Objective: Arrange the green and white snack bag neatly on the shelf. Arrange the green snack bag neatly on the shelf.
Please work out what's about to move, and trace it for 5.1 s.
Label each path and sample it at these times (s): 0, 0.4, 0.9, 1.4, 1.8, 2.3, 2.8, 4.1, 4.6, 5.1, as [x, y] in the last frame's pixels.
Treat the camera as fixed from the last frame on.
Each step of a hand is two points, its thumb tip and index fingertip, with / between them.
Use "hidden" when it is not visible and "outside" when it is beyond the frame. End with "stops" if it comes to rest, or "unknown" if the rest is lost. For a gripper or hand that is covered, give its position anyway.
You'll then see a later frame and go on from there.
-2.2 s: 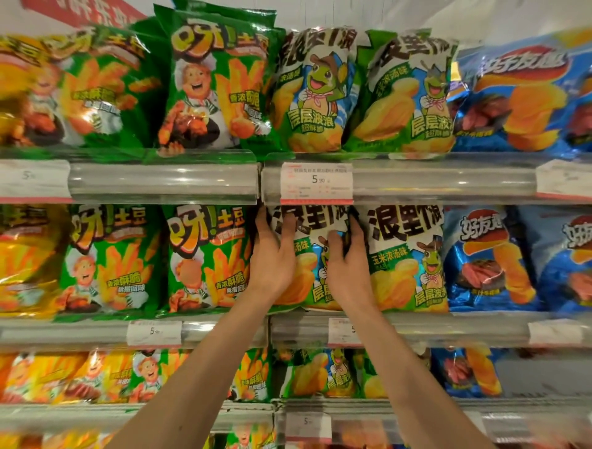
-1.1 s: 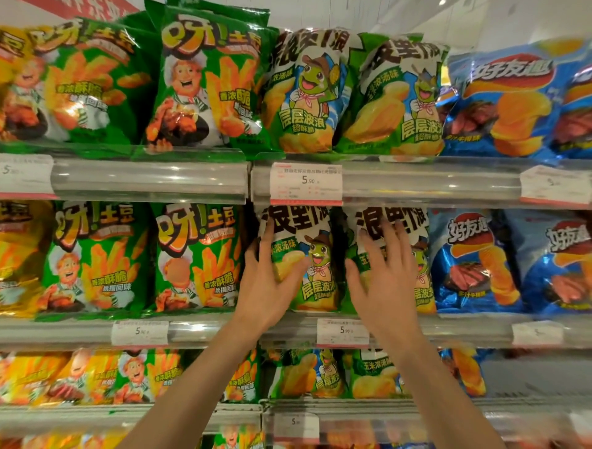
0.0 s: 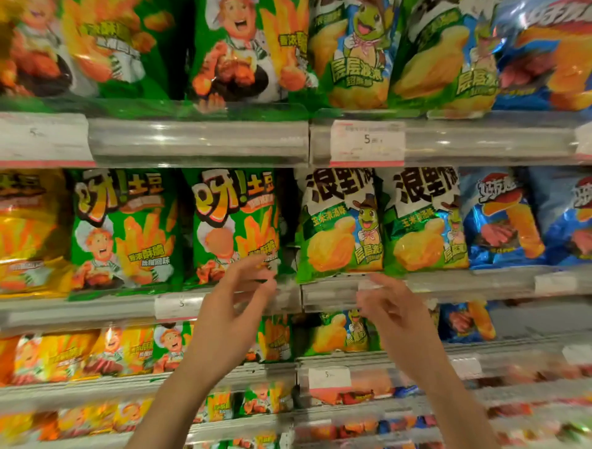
green snack bag: [233, 227] [233, 227] [233, 227] [242, 226] [245, 225] [241, 226] [249, 224] [241, 226] stops
green snack bag: [125, 231] [125, 231] [125, 231] [125, 231] [125, 231] [125, 231] [125, 231] [125, 231] [143, 229] [142, 230]
left hand: [270, 284]/[269, 260] [203, 312]/[202, 292] [208, 220]/[173, 192] [202, 182]/[182, 176] [221, 202]/[194, 190] [219, 203]/[183, 181] [252, 225]/[200, 180] [27, 274]/[31, 250] [82, 186]/[62, 169] [90, 201]/[73, 180]
right hand: [361, 297]/[362, 280] [334, 333]/[334, 317] [270, 212]/[279, 200] [253, 178]/[267, 179] [249, 195]/[270, 193] [251, 200]/[277, 188] [303, 237]/[331, 197] [152, 289]/[155, 278] [140, 193]/[170, 186] [131, 205]/[184, 200]

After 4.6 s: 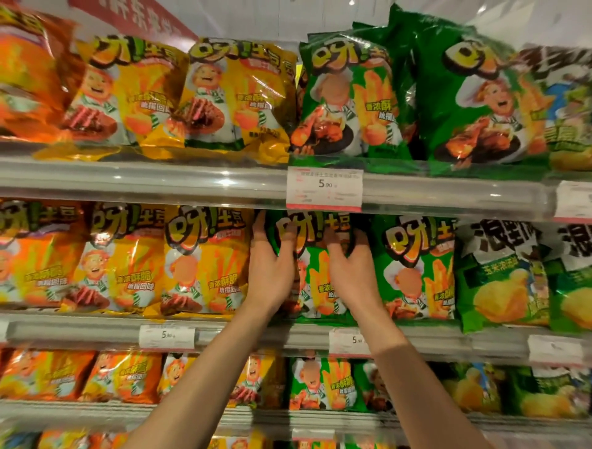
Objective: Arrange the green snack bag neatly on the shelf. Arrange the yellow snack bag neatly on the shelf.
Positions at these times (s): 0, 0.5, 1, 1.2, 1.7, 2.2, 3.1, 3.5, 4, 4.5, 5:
yellow snack bag: [205, 262] [205, 262] [205, 262] [205, 262] [205, 262] [205, 262] [210, 260] [212, 261] [221, 259] stops
left hand: [292, 224]/[262, 207] [293, 237]/[264, 217] [312, 261]/[275, 214] [329, 266]/[287, 215] [309, 274]/[283, 232] [182, 356]/[188, 339] [183, 273]/[168, 234] [185, 239]/[152, 215] [198, 234]/[173, 224] [199, 232]/[165, 208] [228, 272]/[194, 224]
right hand: [330, 232]/[343, 226] [325, 242]/[349, 239] [373, 255]/[395, 232] [372, 263]/[416, 226] [393, 268]/[412, 243] [301, 398]/[306, 385] [227, 281]/[241, 260] [212, 239]/[242, 236] [202, 238]/[255, 241] [213, 241]/[260, 236] [274, 265]/[311, 241]

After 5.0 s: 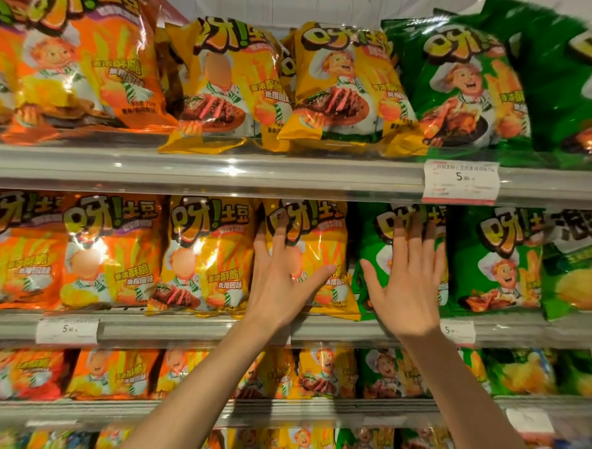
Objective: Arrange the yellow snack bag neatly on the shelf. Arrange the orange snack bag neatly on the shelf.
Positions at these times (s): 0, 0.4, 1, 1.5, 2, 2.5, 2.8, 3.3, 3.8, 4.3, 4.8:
yellow snack bag: [205, 254] [205, 254] [205, 254] [205, 254] [208, 252] [214, 251] [207, 252] [203, 254] [199, 253] [165, 253] [165, 253]
left hand: [334, 267]/[284, 218] [332, 273]/[285, 225] [214, 333]/[213, 313] [136, 312]/[140, 296] [189, 235]/[175, 214] [202, 232]/[174, 213] [198, 232]/[167, 211] [220, 259]/[195, 220] [207, 266]/[187, 220] [54, 328]/[62, 310] [19, 295]/[26, 275]
right hand: [369, 258]/[401, 234] [379, 264]/[400, 233] [332, 356]/[328, 347] [235, 332]/[238, 326] [216, 228]/[255, 220] [219, 225]/[262, 215] [213, 227]/[261, 217] [274, 257]/[314, 229] [278, 260]/[307, 233] [156, 363]/[162, 351] [142, 323]/[144, 314]

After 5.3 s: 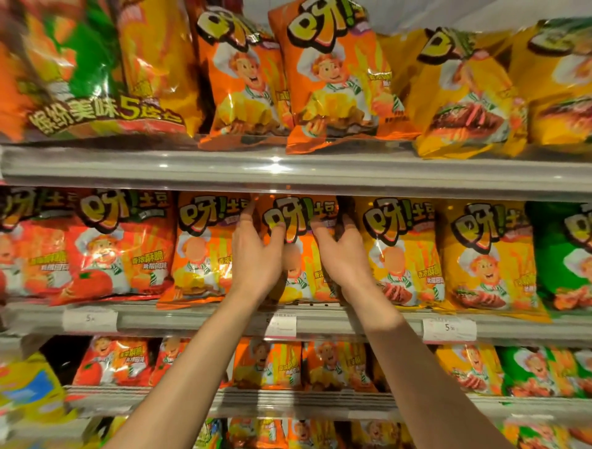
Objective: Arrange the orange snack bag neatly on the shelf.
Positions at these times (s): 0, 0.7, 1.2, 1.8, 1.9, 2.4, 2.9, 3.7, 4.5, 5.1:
orange snack bag: [298, 250] [313, 251] [307, 250] [311, 251] stops
orange snack bag: [205, 248] [205, 248] [205, 248] [205, 248] [205, 248] [205, 248] [205, 248] [205, 248] [217, 248] [221, 248]
left hand: [283, 219]/[254, 203] [278, 206]/[256, 197] [294, 223]/[266, 220] [315, 246]/[265, 214] [330, 264]/[278, 215] [341, 275]/[296, 222] [289, 288]/[274, 254] [177, 273]/[177, 252] [179, 205]/[158, 196] [193, 218]/[175, 210]
right hand: [312, 217]/[329, 216] [343, 217]/[344, 215] [320, 224]/[347, 222] [375, 241]/[381, 218] [383, 252]/[405, 223] [382, 262]/[408, 233] [382, 302]/[389, 286] [233, 280]/[243, 268] [249, 215]/[259, 201] [236, 220]/[264, 219]

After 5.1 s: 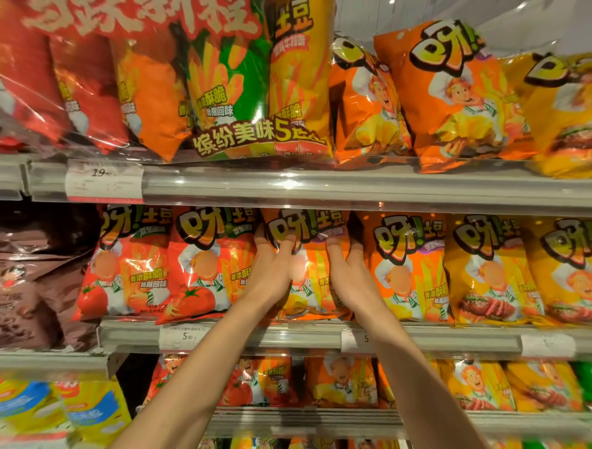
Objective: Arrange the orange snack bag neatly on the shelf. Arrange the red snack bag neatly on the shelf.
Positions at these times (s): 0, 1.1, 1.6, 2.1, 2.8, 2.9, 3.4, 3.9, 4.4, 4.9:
red snack bag: [211, 262] [211, 262] [211, 262] [211, 262] [211, 262] [211, 262] [217, 259] [203, 264] [227, 273] [231, 262]
left hand: [291, 234]/[261, 226] [297, 235]/[268, 224] [342, 289]/[301, 234] [350, 291]/[306, 235] [192, 321]/[198, 310] [177, 319]/[179, 310] [194, 267]/[172, 235] [166, 258]/[148, 227] [199, 235]/[175, 215] [205, 235]/[189, 241]
right hand: [334, 236]/[349, 234] [341, 238]/[353, 229] [382, 266]/[407, 238] [377, 272]/[405, 241] [297, 356]/[295, 345] [285, 360]/[282, 348] [229, 266]/[257, 245] [219, 251]/[241, 239] [251, 251]/[258, 243] [245, 230]/[269, 237]

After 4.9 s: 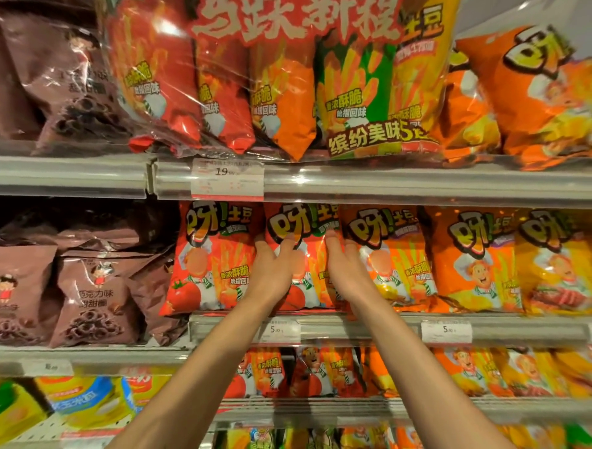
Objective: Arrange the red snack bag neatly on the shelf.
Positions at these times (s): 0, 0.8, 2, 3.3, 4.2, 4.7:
red snack bag: [211, 256] [211, 256] [211, 256] [211, 256] [225, 255] [229, 257]
left hand: [290, 231]/[263, 238] [299, 223]/[268, 226] [298, 252]/[283, 223] [189, 253]/[184, 227] [198, 245]/[187, 221] [197, 213]/[183, 198]
right hand: [332, 226]/[341, 233] [358, 249]/[360, 233] [327, 266]/[334, 235] [215, 260]/[254, 237] [234, 251]/[261, 228] [236, 225]/[260, 235]

